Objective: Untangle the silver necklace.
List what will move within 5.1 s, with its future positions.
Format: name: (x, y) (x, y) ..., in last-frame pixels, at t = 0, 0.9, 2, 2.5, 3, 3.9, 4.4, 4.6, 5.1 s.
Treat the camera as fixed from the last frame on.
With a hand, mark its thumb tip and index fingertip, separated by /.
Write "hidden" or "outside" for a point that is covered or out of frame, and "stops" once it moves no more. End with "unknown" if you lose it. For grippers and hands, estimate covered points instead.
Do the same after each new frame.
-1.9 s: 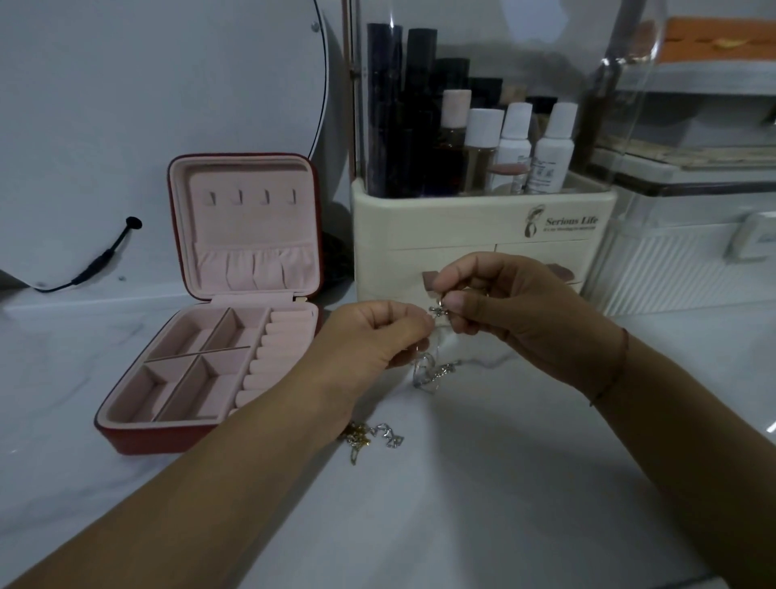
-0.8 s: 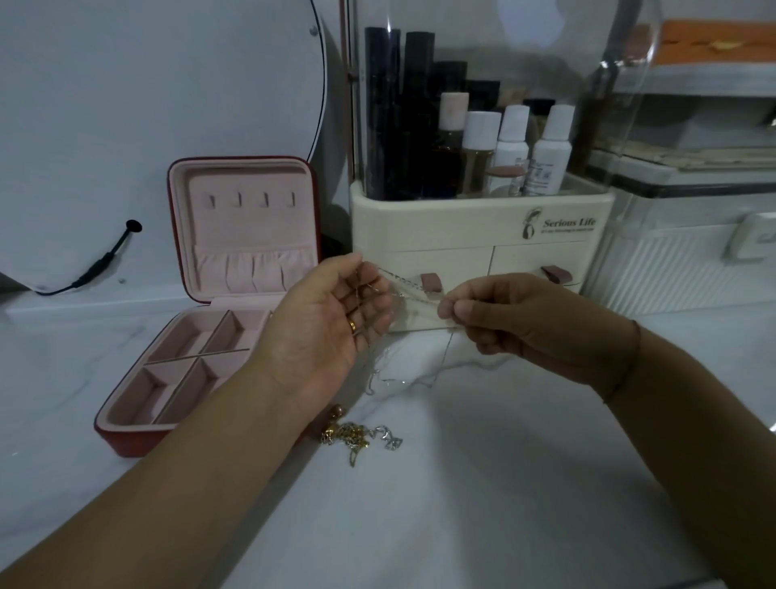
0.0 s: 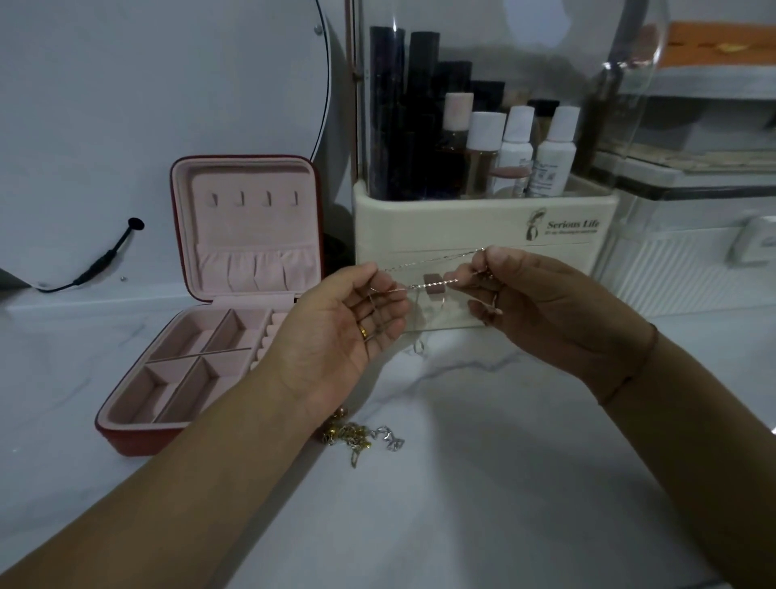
tangled silver chain necklace: (427, 285) (422, 291) (430, 342) (445, 343) (436, 366) (420, 354) (415, 340) (429, 333) (498, 324)
left hand: (381, 269)/(390, 286) (346, 246)/(357, 267) (416, 309)/(431, 322) (426, 301)/(437, 305) (458, 327)/(463, 314) (386, 267)/(406, 272) (324, 230)/(338, 237) (312, 220)/(335, 221) (326, 239)/(328, 262)
right hand: (488, 253)/(478, 267) (497, 247)/(486, 264) (457, 272)/(437, 290) (452, 276)/(441, 293) (438, 288)/(407, 313) (448, 300)/(436, 287) (484, 284)/(477, 276) (517, 279)/(504, 271) (623, 253)/(617, 228)

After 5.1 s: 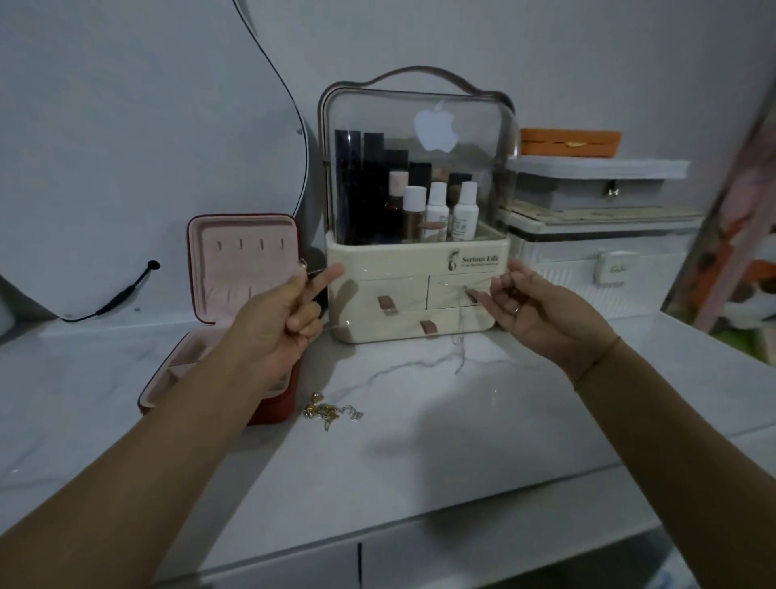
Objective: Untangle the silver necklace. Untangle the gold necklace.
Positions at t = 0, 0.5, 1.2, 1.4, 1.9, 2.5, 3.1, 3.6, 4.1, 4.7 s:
tangled silver chain necklace: (424, 325) (418, 330) (437, 372) (446, 353) (455, 355) (449, 372) (463, 367) (421, 358) (424, 362) (428, 361)
left hand: (306, 271)/(307, 285) (284, 283)/(298, 283) (329, 290)/(338, 298) (318, 303)/(327, 310) (317, 305)/(325, 314) (419, 345)/(421, 343) (453, 354)/(455, 363) (411, 316)/(419, 323) (417, 322)/(421, 324) (421, 327)/(424, 323)
right hand: (505, 277)/(500, 261) (538, 302)/(537, 296) (552, 320)/(539, 313) (579, 321)/(565, 312) (591, 334)/(579, 325) (480, 360)/(473, 355) (463, 351)/(457, 351) (414, 330)/(414, 331) (425, 325)/(423, 327) (428, 324)/(421, 320)

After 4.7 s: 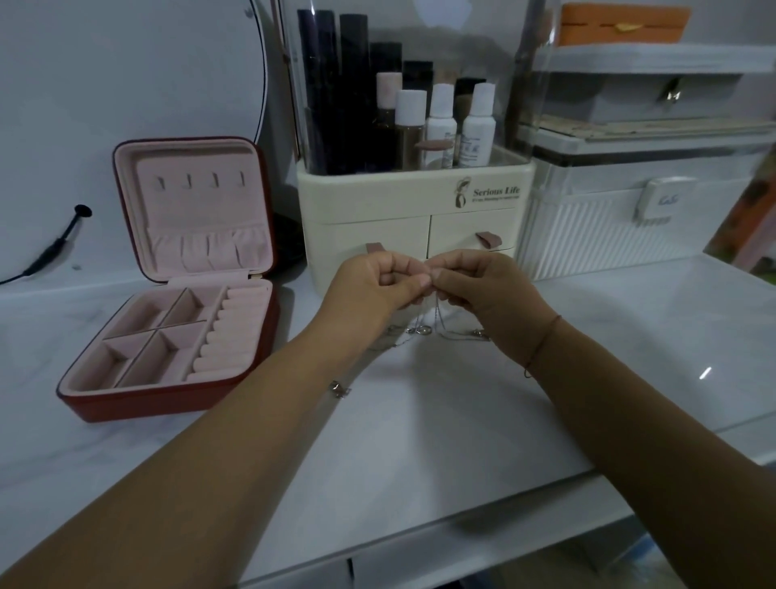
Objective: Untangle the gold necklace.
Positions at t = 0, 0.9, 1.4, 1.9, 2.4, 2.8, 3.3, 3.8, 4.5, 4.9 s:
left hand: (422, 281)/(426, 276) (419, 272)/(422, 268) (420, 272)/(429, 279) (417, 273)/(421, 274) (418, 277)/(426, 281) (421, 277)/(424, 286) (419, 269)/(427, 282) (412, 264)/(425, 279) (427, 280)/(430, 268) (437, 283)/(429, 292)
right hand: (430, 277)/(422, 271) (428, 278)/(422, 278) (437, 256)/(441, 267) (426, 273)/(424, 272) (431, 278)/(425, 281) (426, 278)/(424, 284) (433, 271)/(429, 278) (443, 264)/(454, 290) (436, 271)/(430, 277) (441, 270)/(437, 273)

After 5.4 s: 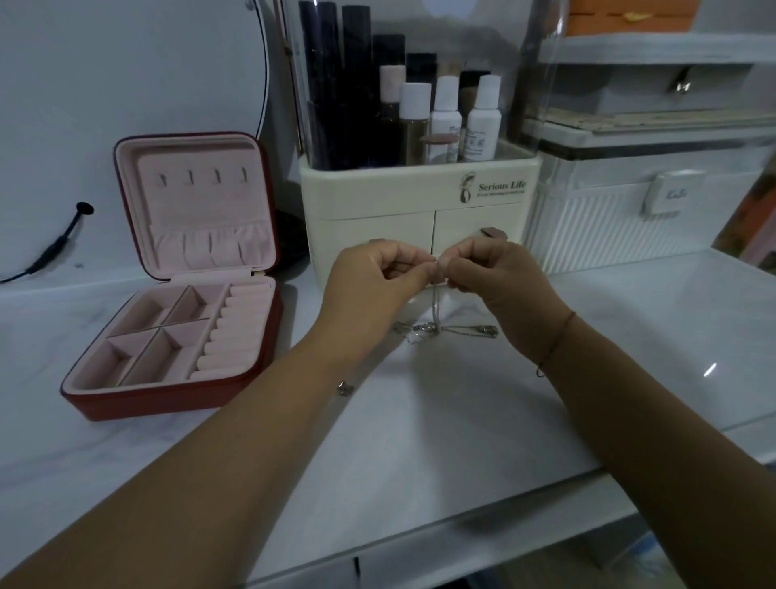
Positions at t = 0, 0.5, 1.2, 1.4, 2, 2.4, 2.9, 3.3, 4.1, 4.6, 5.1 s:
left hand: (434, 267)/(435, 263) (427, 263)/(430, 263) (435, 263)/(440, 277) (432, 269)/(435, 273) (419, 262)/(429, 262) (420, 263)/(424, 262) (422, 264)/(425, 264) (418, 283)/(422, 276) (412, 263)/(422, 279) (421, 257)/(433, 270) (420, 257)/(424, 272)
right hand: (440, 264)/(438, 269) (439, 265)/(433, 275) (440, 266)/(438, 266) (436, 269)/(436, 270) (432, 268)/(431, 269) (427, 266)/(429, 266) (431, 271)/(430, 272) (437, 286)/(432, 282) (438, 274)/(426, 280) (430, 274)/(428, 271) (436, 265)/(431, 266)

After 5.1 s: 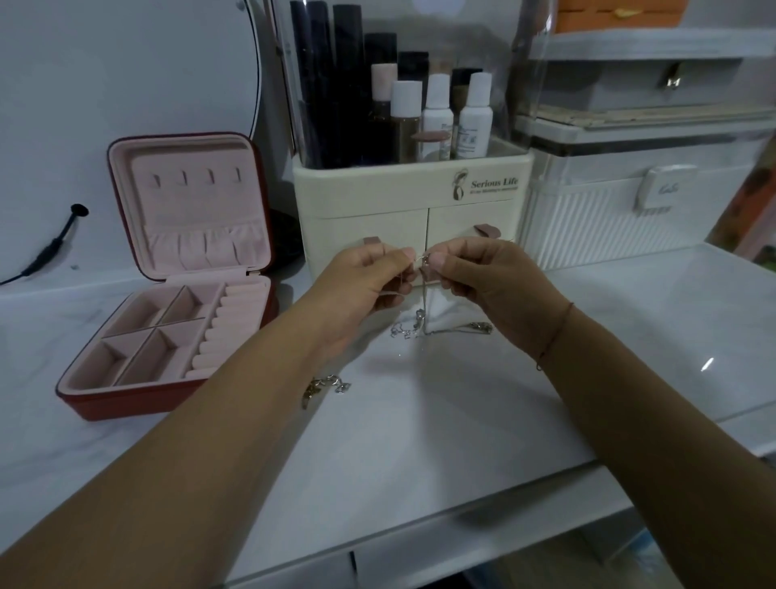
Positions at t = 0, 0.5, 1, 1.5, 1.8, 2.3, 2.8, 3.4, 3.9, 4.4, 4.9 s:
left hand: (413, 254)/(417, 270) (415, 260)/(419, 264) (414, 264)/(420, 267) (416, 271)/(425, 272) (412, 253)/(418, 253) (425, 255)/(428, 250) (409, 240)/(418, 249) (416, 245)/(424, 261) stops

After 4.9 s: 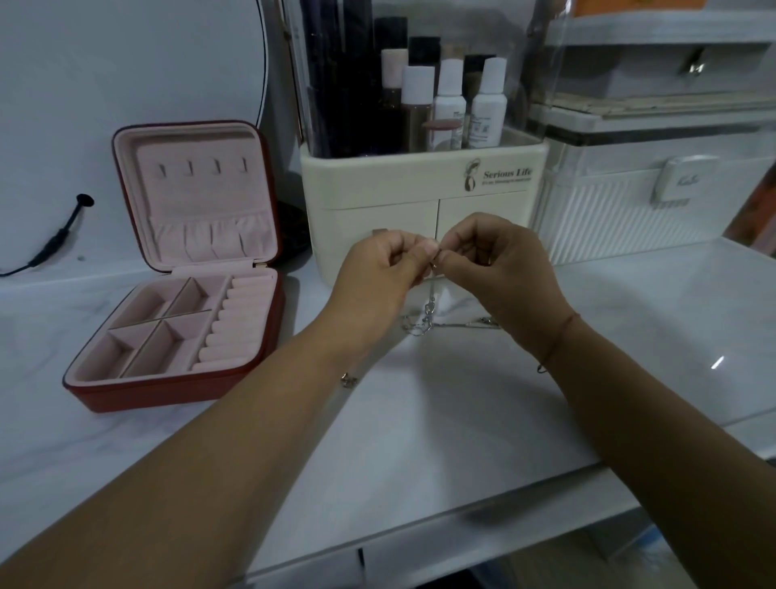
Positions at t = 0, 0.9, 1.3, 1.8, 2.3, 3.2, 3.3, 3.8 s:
tangled silver chain necklace: (430, 310) (445, 307) (445, 322) (447, 294) (451, 305) (430, 312) stops
left hand: (430, 238)/(437, 255) (442, 260)/(449, 261) (451, 309)/(454, 299) (440, 326)/(454, 312) (448, 302)/(450, 305) (428, 265)/(423, 249) (429, 266)/(422, 247) (412, 261)/(423, 241)
right hand: (437, 256)/(440, 259) (455, 254)/(454, 258) (465, 243)/(467, 247) (492, 210)/(496, 216) (492, 210)/(501, 219) (432, 270)/(431, 263) (431, 268)/(431, 263) (439, 256)/(430, 267)

